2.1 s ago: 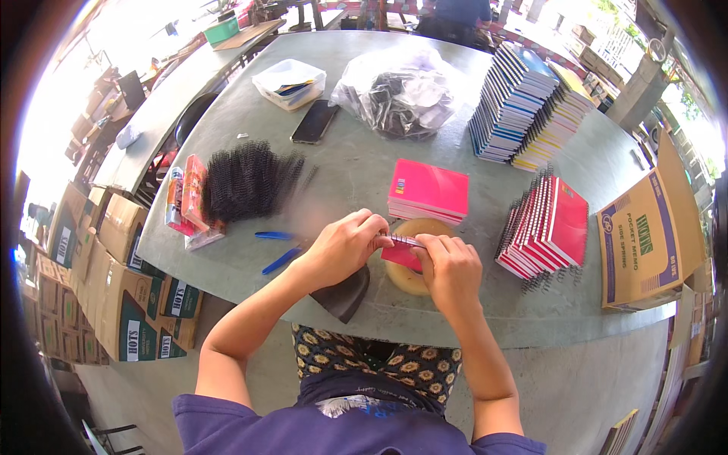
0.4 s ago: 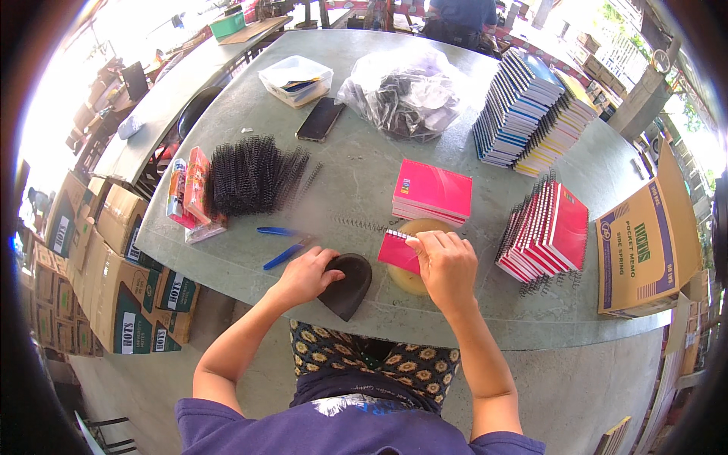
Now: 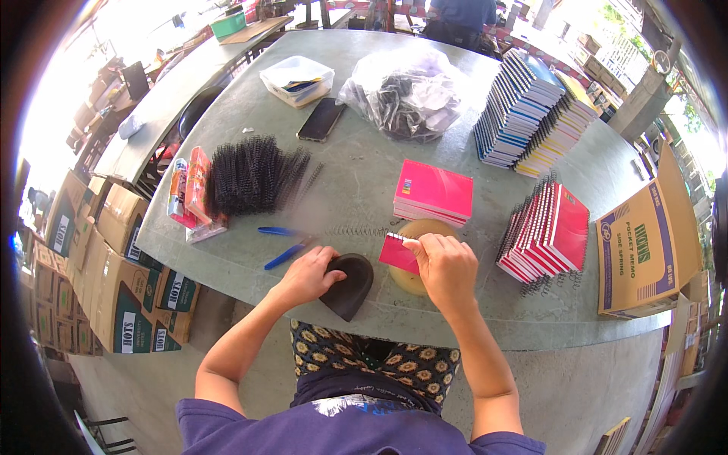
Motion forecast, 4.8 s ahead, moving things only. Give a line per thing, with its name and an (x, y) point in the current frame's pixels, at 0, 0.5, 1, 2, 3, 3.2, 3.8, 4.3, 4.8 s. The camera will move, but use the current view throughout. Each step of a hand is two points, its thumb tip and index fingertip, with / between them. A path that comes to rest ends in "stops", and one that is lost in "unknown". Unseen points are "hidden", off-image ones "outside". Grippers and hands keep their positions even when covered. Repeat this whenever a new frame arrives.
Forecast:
dark brown rubber pad: (348, 286) (351, 286) (383, 272) (417, 295) (368, 280) (352, 282) stops
red pocket notebook: (409, 255) (417, 243) (424, 249) (429, 256) (424, 254) (436, 256) (409, 238) (473, 251) (572, 220)
black spiral binding coil: (366, 232) (369, 220) (384, 229) (411, 242) (421, 248) (433, 251) (406, 229) (476, 235) (553, 210)
left hand: (342, 275)/(335, 258) (345, 276)/(339, 259) (362, 271)/(372, 242) (416, 266)/(433, 253) (381, 263)/(392, 246) (449, 268)/(459, 252) (459, 272)/(468, 262) (450, 245)/(460, 223) (440, 217)/(446, 210)
right hand: (409, 246)/(423, 243) (414, 240)/(426, 234) (432, 248)/(441, 240) (435, 271)/(434, 255) (440, 265)/(439, 246) (446, 269)/(445, 263) (455, 272)/(453, 265) (498, 272)/(497, 260) (548, 250)/(559, 234)

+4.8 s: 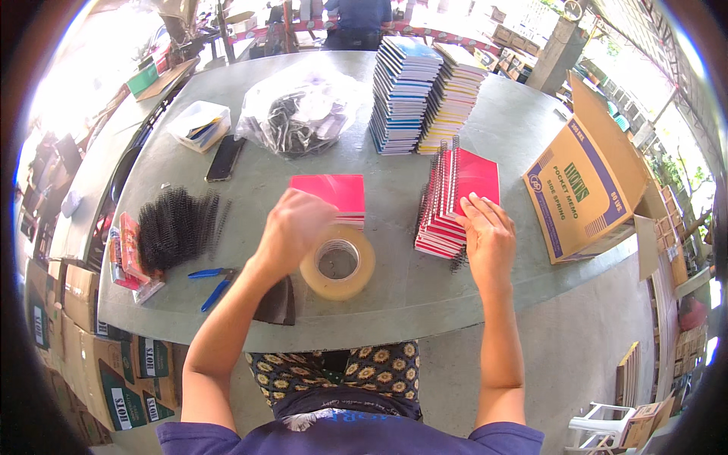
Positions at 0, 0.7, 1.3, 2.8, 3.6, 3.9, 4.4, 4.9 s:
dark brown rubber pad: (276, 304) (276, 304) (276, 304) (276, 304) (266, 256) (288, 254) (310, 267) (336, 287)
red pocket notebook: (331, 191) (353, 198) (335, 253) (327, 258) (343, 254) (343, 258) (354, 261) (355, 259)
black spiral binding coil: hidden hidden (211, 226) (278, 250) (300, 240) (311, 247) (330, 252) (319, 241)
left hand: (330, 222)/(334, 213) (303, 229)/(307, 220) (220, 249)/(211, 249) (286, 248)/(283, 239) (256, 254)/(247, 227) (275, 253)/(278, 236) (289, 250)/(289, 234) (327, 265)/(334, 248)
right hand: (459, 220)/(466, 201) (400, 217)/(409, 200) (321, 253)/(327, 246) (311, 262)/(316, 250) (345, 258)/(344, 243) (345, 267)/(343, 252) (344, 267)/(339, 253) (351, 271)/(343, 254)

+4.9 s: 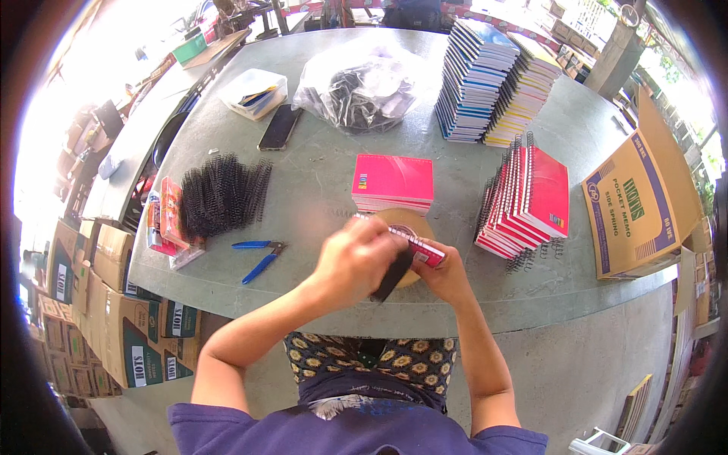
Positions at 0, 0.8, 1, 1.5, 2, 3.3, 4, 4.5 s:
dark brown rubber pad: (394, 275) (329, 285) (312, 285) stops
red pocket notebook: (414, 247) (390, 238) (412, 250) (369, 235) (369, 246) (548, 183) (540, 186) (540, 186)
red pocket notebook: (394, 177) (394, 177) (394, 177) (394, 177) (394, 177) (394, 177) (400, 178) (428, 227)
black spiral binding coil: (381, 225) (388, 225) (413, 242) (371, 227) (366, 238) (528, 172) (518, 178) (518, 178)
left hand: (388, 252)/(400, 237) (328, 267)/(329, 248) (396, 243)/(410, 226) (432, 265)/(437, 254) (429, 263)/(432, 255) (553, 241)/(560, 207) (387, 194)/(394, 177) (393, 254)/(397, 245)
right hand: (408, 260)/(402, 240) (410, 254)/(407, 229) (415, 253)/(410, 239) (422, 261)/(416, 255) (423, 267)/(417, 256) (589, 199)/(566, 181) (631, 228)/(625, 196) (449, 214)/(443, 201)

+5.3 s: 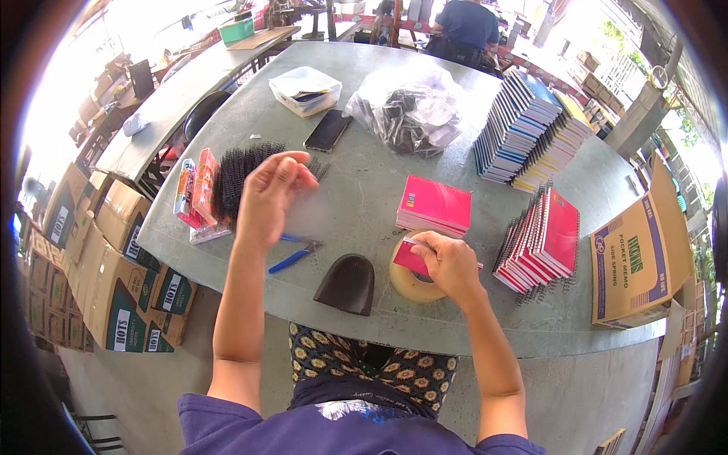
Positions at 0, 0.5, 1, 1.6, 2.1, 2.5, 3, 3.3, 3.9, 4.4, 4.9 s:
dark brown rubber pad: (346, 284) (346, 284) (346, 284) (346, 284) (346, 284) (346, 284) (384, 261) (392, 230) (421, 284) (440, 302) (351, 282)
red pocket notebook: (423, 258) (419, 260) (417, 260) (432, 263) (424, 261) (432, 262) (434, 254) (435, 259) (443, 260) (441, 261) (425, 260)
black spiral binding coil: (312, 174) (392, 238) (391, 241) (396, 238) (391, 239) (399, 235) (389, 222) (413, 239) (413, 234) (438, 252) (425, 250)
left hand: (296, 162)/(306, 154) (391, 247)/(390, 242) (390, 250)/(393, 243) (384, 250)/(387, 231) (382, 249)/(380, 238) (404, 248)/(397, 225) (372, 247)/(383, 224) (385, 229)/(396, 213) (415, 264)/(430, 252) (439, 282)/(455, 268) (347, 267)/(352, 250)
right hand: (413, 249)/(415, 242) (415, 250)/(410, 239) (418, 255)/(409, 243) (407, 245)/(411, 235) (412, 246)/(415, 232) (448, 263)/(450, 252) (439, 261)/(441, 245) (435, 264)/(436, 249) (435, 271)/(435, 254) (441, 271)/(438, 254) (450, 270)/(446, 250)

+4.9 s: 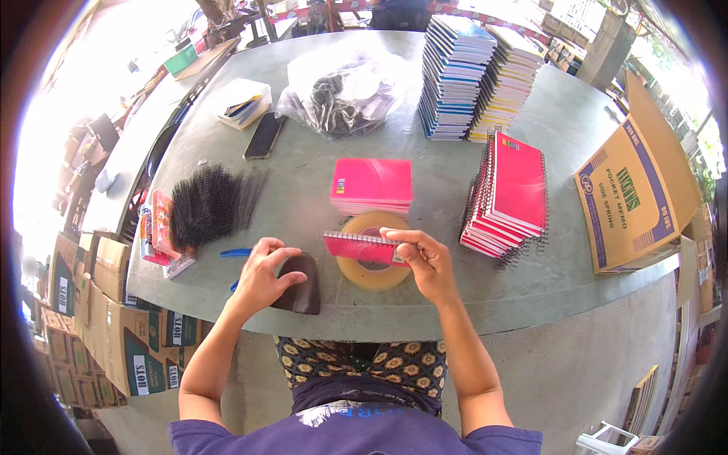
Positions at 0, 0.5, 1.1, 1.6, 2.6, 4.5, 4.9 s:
red pocket notebook: (364, 248) (396, 246) (353, 241) (527, 173) (524, 180) stops
red pocket notebook: (372, 180) (372, 180) (372, 180) (372, 180) (372, 174) (354, 248) (354, 248)
black spiral binding coil: (362, 238) (401, 245) (351, 231) (501, 169) stops
black spiral binding coil: hidden hidden hidden hidden hidden (297, 241) (310, 248)
left hand: (296, 270)/(296, 252) (406, 253)/(411, 237) (413, 264)/(419, 255) (352, 231)/(353, 215) (346, 203)/(354, 190) (297, 247)/(303, 239) (323, 252)/(323, 245)
right hand: (395, 253)/(390, 231) (399, 259)/(397, 251) (405, 262)/(401, 250) (501, 221)/(510, 194) (416, 270)/(416, 257) (349, 248)/(348, 240) (353, 248)/(349, 239)

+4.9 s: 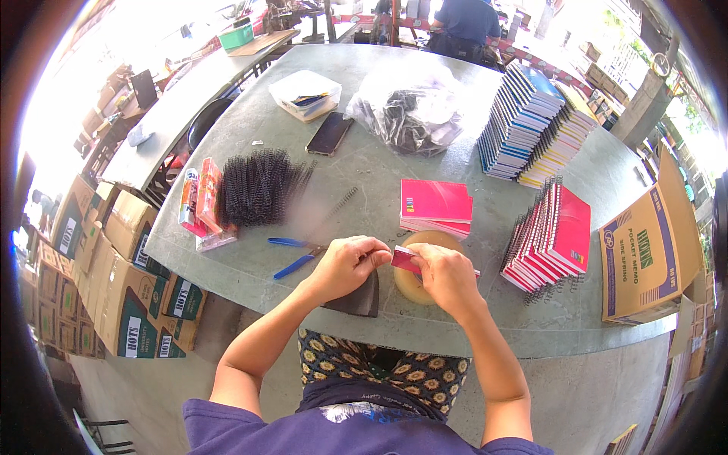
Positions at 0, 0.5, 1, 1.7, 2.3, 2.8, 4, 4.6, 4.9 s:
dark brown rubber pad: (358, 297) (358, 297) (358, 297) (354, 290) (389, 239) (392, 306) (364, 309) (364, 309) (361, 301)
red pocket notebook: (416, 260) (412, 267) (410, 266) (431, 264) (438, 268) (435, 264) (428, 268) (428, 267) (415, 265)
black spiral binding coil: (375, 253) (379, 243) (381, 245) (371, 233) (410, 249) (394, 240) (407, 256) (411, 255) (368, 242)
left hand: (388, 259)/(387, 252) (387, 250)/(382, 238) (390, 246)/(389, 230) (352, 279)/(350, 251) (386, 253)/(405, 236) (389, 293)/(390, 276) (404, 261)/(406, 251) (407, 265)/(400, 253) (362, 294)/(362, 273)
right hand: (416, 260)/(413, 251) (403, 256)/(405, 246) (404, 264)/(406, 253) (444, 272)/(446, 258) (438, 277)/(440, 260) (439, 273)/(441, 257) (422, 275)/(422, 257) (425, 273)/(426, 258) (430, 271)/(432, 260)

